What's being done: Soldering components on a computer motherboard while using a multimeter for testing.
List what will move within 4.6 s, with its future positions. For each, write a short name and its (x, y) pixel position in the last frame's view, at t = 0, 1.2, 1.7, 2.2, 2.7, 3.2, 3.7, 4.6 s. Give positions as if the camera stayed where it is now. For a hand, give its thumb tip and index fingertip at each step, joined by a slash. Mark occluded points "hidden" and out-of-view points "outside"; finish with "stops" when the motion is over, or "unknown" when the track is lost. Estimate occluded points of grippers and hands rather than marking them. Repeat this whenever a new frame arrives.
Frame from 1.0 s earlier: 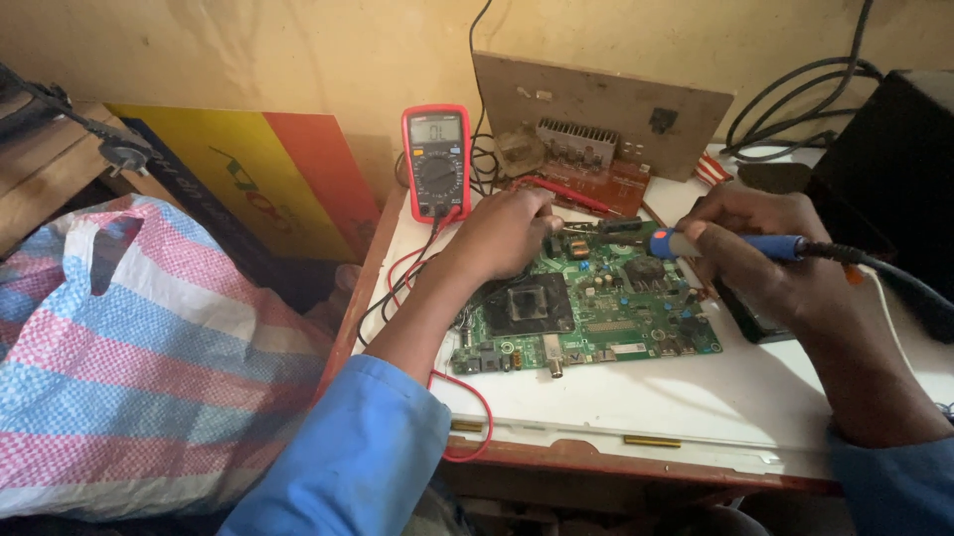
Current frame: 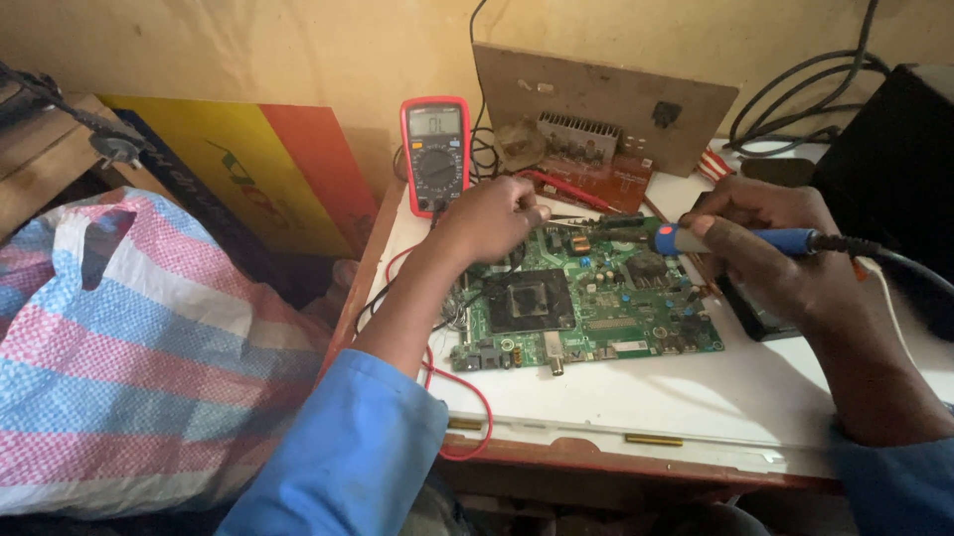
blue-handled soldering iron: (718, 240) (713, 240) (713, 241) (709, 244) (706, 245) (706, 243) (725, 235) outside
metal tweezers: (555, 217) (549, 212) (553, 214) (554, 217) (554, 218) (554, 209) (583, 196) (798, 242)
left hand: (547, 211)/(530, 222) (538, 195)/(519, 213) (550, 201)/(512, 223) (551, 204)/(513, 221) (550, 207)/(515, 218) (568, 221)/(529, 219) (580, 192)/(549, 214) (783, 251)/(740, 258)
right hand: (694, 223)/(693, 240) (692, 222)/(685, 240) (690, 223)/(687, 241) (684, 227)/(680, 244) (679, 224)/(677, 250) (682, 226)/(676, 245) (702, 212)/(701, 237) outside

